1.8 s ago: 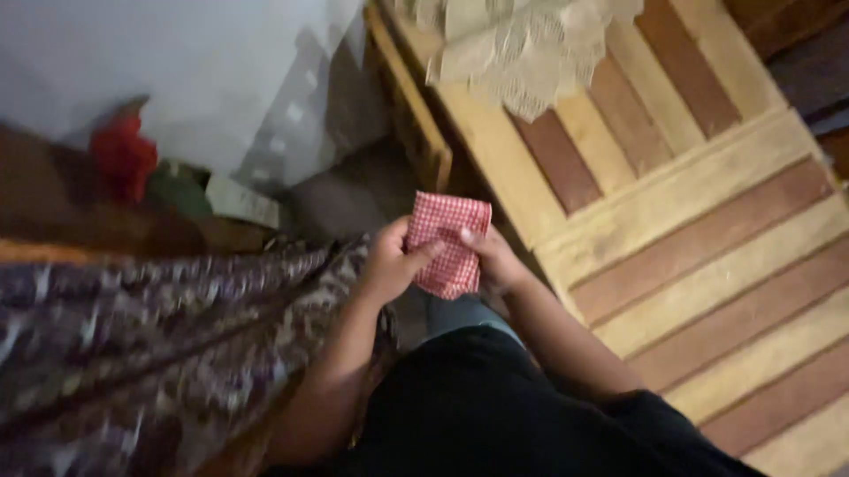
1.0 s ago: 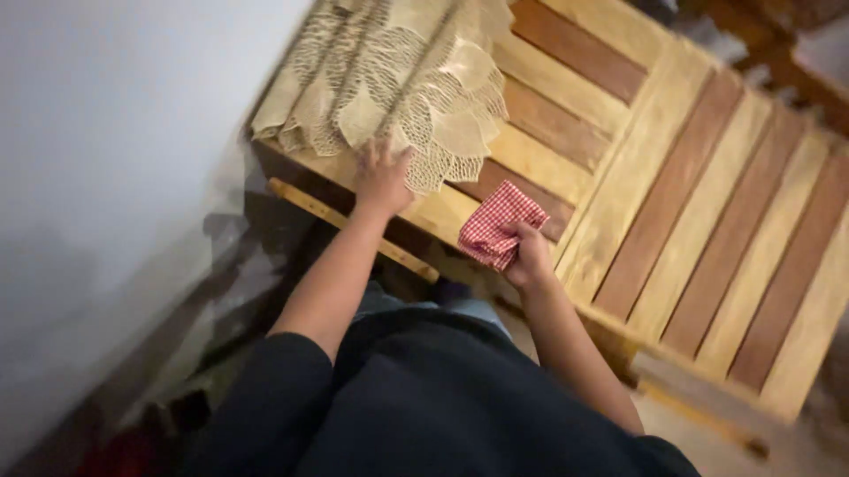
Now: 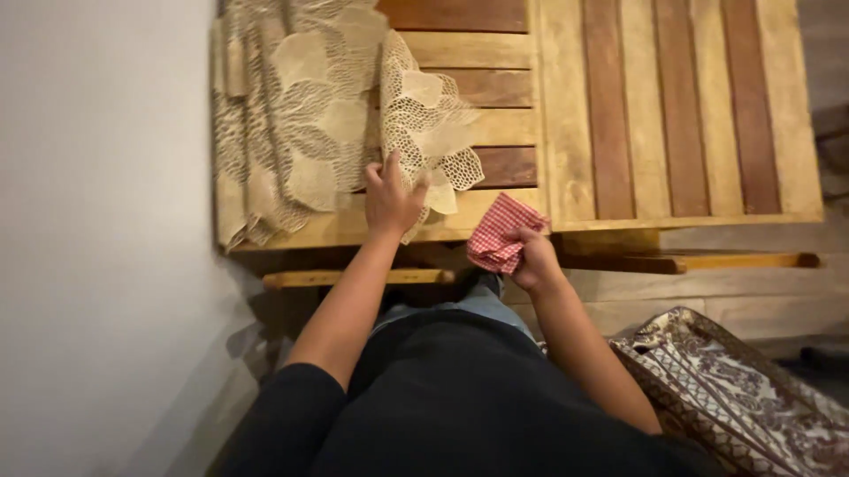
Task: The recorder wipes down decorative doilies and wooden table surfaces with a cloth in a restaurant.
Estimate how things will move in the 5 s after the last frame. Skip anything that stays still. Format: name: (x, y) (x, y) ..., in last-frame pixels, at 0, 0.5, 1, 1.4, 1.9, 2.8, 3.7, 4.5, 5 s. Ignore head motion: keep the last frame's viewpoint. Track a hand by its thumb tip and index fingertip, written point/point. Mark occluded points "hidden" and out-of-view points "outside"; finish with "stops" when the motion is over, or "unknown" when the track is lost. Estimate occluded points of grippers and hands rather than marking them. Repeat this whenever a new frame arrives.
red and white checkered cloth: (505, 232) (602, 189) (711, 189) (619, 133) (648, 85) (543, 30) (578, 61) (603, 62) (660, 67)
beige flower-shaped lace doily: (418, 126) (618, 57) (584, 110) stops
left hand: (426, 181)/(396, 151) (567, 78)/(576, 71) (516, 136)/(503, 137) (513, 127)/(499, 122) (518, 117)/(504, 111) (518, 113)/(501, 99) stops
right hand: (509, 233)/(502, 219) (607, 191)/(598, 180) (719, 183)/(716, 176) (610, 147)/(616, 120) (632, 89)/(649, 71) (527, 38)/(530, 18) (577, 72)/(580, 45) (596, 74)/(607, 50) (643, 73)/(655, 54)

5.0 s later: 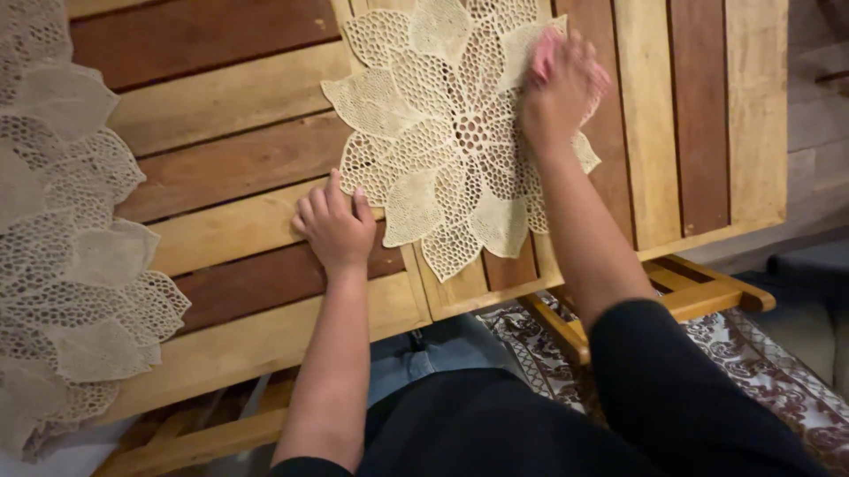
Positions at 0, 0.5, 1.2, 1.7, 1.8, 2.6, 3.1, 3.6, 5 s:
red and white checkered cloth: (562, 62) (504, 209) (467, 240) (463, 115) (438, 180) (442, 254) (575, 131) (587, 115) (451, 102)
right hand: (538, 74)/(553, 39) (486, 219)/(494, 183) (459, 253)/(463, 214) (455, 133)/(460, 99) (430, 196)/(433, 155) (431, 269)/(433, 225) (550, 140)/(585, 112) (561, 121)/(598, 93) (438, 112)/(437, 72)

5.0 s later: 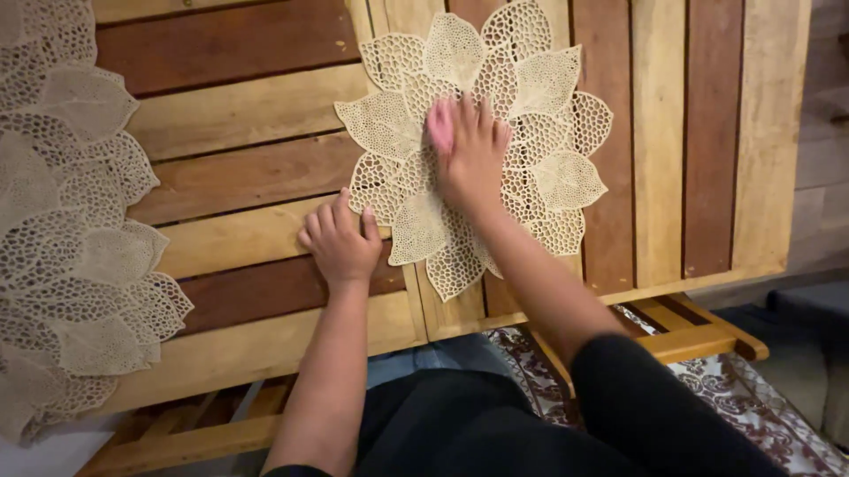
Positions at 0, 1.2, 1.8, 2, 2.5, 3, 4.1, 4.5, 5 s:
red and white checkered cloth: (459, 127) (409, 196) (466, 237) (543, 284) (614, 313) (623, 303) (522, 100) (470, 155) (515, 53)
beige flower-shaped lace doily: (478, 146) (478, 146) (478, 146) (478, 146) (472, 146) (589, 142) (491, 155) stops
left hand: (370, 208)/(344, 189) (369, 211)/(344, 191) (364, 211)/(339, 190) (442, 228)/(421, 190) (523, 246)/(507, 200) (588, 198)/(566, 152) (422, 237)/(399, 203) stops
right hand: (446, 136)/(448, 97) (405, 214)/(395, 174) (463, 249)/(451, 220) (539, 299)/(528, 287) (620, 313)/(610, 298) (637, 302)/(631, 280) (504, 111)/(523, 75) (464, 162)/(469, 133) (496, 71)/(509, 32)

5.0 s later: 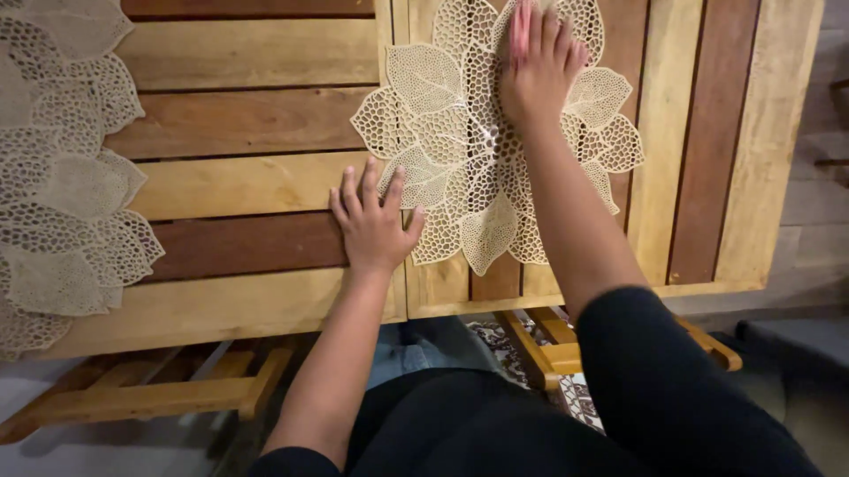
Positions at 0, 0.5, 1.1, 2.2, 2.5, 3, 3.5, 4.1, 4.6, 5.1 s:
red and white checkered cloth: (539, 34) (426, 70) (538, 169) (491, 232) (612, 179) (593, 162) (463, 224) (448, 192) (534, 75) (603, 34)
left hand: (420, 207)/(399, 170) (418, 211)/(397, 174) (400, 202)/(397, 169) stops
right hand: (517, 50)/(536, 13) (413, 89)/(418, 46) (519, 171)/(526, 136) (483, 244)/(500, 205) (577, 183)/(614, 162) (577, 166)/(612, 141) (453, 236)/(466, 191) (447, 196)/(452, 154) (521, 83)/(535, 58) (571, 46)/(605, 8)

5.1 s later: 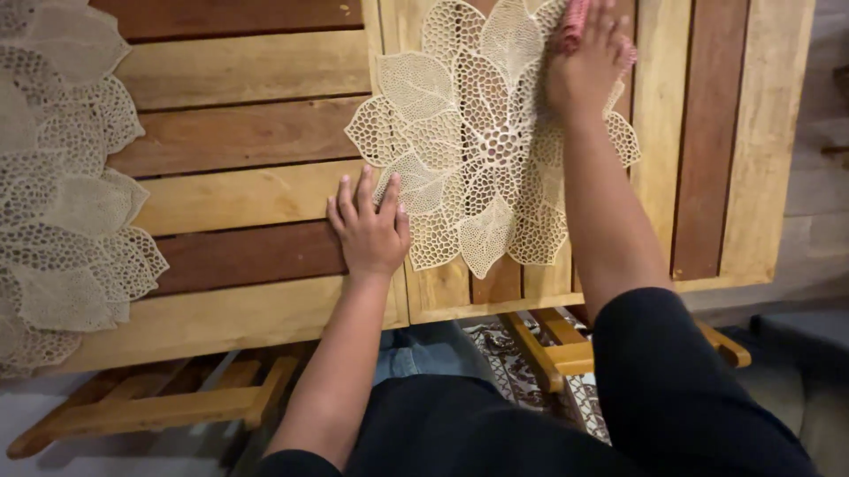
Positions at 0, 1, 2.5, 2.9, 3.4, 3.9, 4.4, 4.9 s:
red and white checkered cloth: (592, 29) (433, 157) (413, 122) (492, 164) (521, 192) (516, 221) (502, 234) (471, 230)
left hand: (400, 207)/(396, 175) (402, 210)/(381, 177) (388, 214)/(365, 178) (396, 213)/(377, 175) (408, 208)/(387, 176) stops
right hand: (560, 43)/(592, 3) (427, 169)/(428, 122) (394, 149)/(395, 104) (475, 192)/(472, 155) (498, 215)/(507, 176) (500, 237)/(515, 200) (502, 244)/(513, 208) (466, 238)/(483, 194)

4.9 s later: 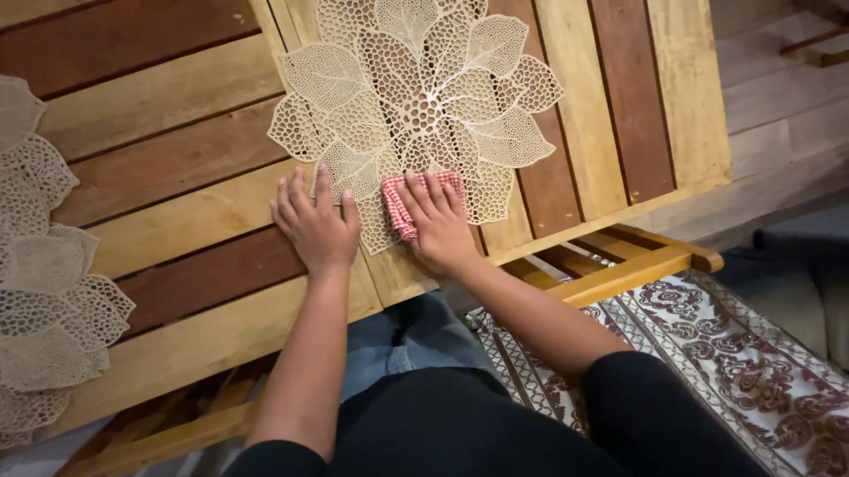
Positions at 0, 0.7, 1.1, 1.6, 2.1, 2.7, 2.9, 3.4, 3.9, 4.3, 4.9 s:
red and white checkered cloth: (418, 203) (424, 170) (487, 50) (425, 26) (400, 62) (443, 65) outside (371, 65) (362, 144) (308, 76) (419, 82)
right hand: (416, 212)/(420, 165) (420, 186)/(418, 142) (473, 79)/(480, 41) (409, 50)/(415, 2) (384, 69)/(392, 29) (430, 76)/(442, 35) outside (358, 82)/(361, 37) (346, 155)/(339, 111) (302, 109)/(291, 63) (407, 101)/(418, 61)

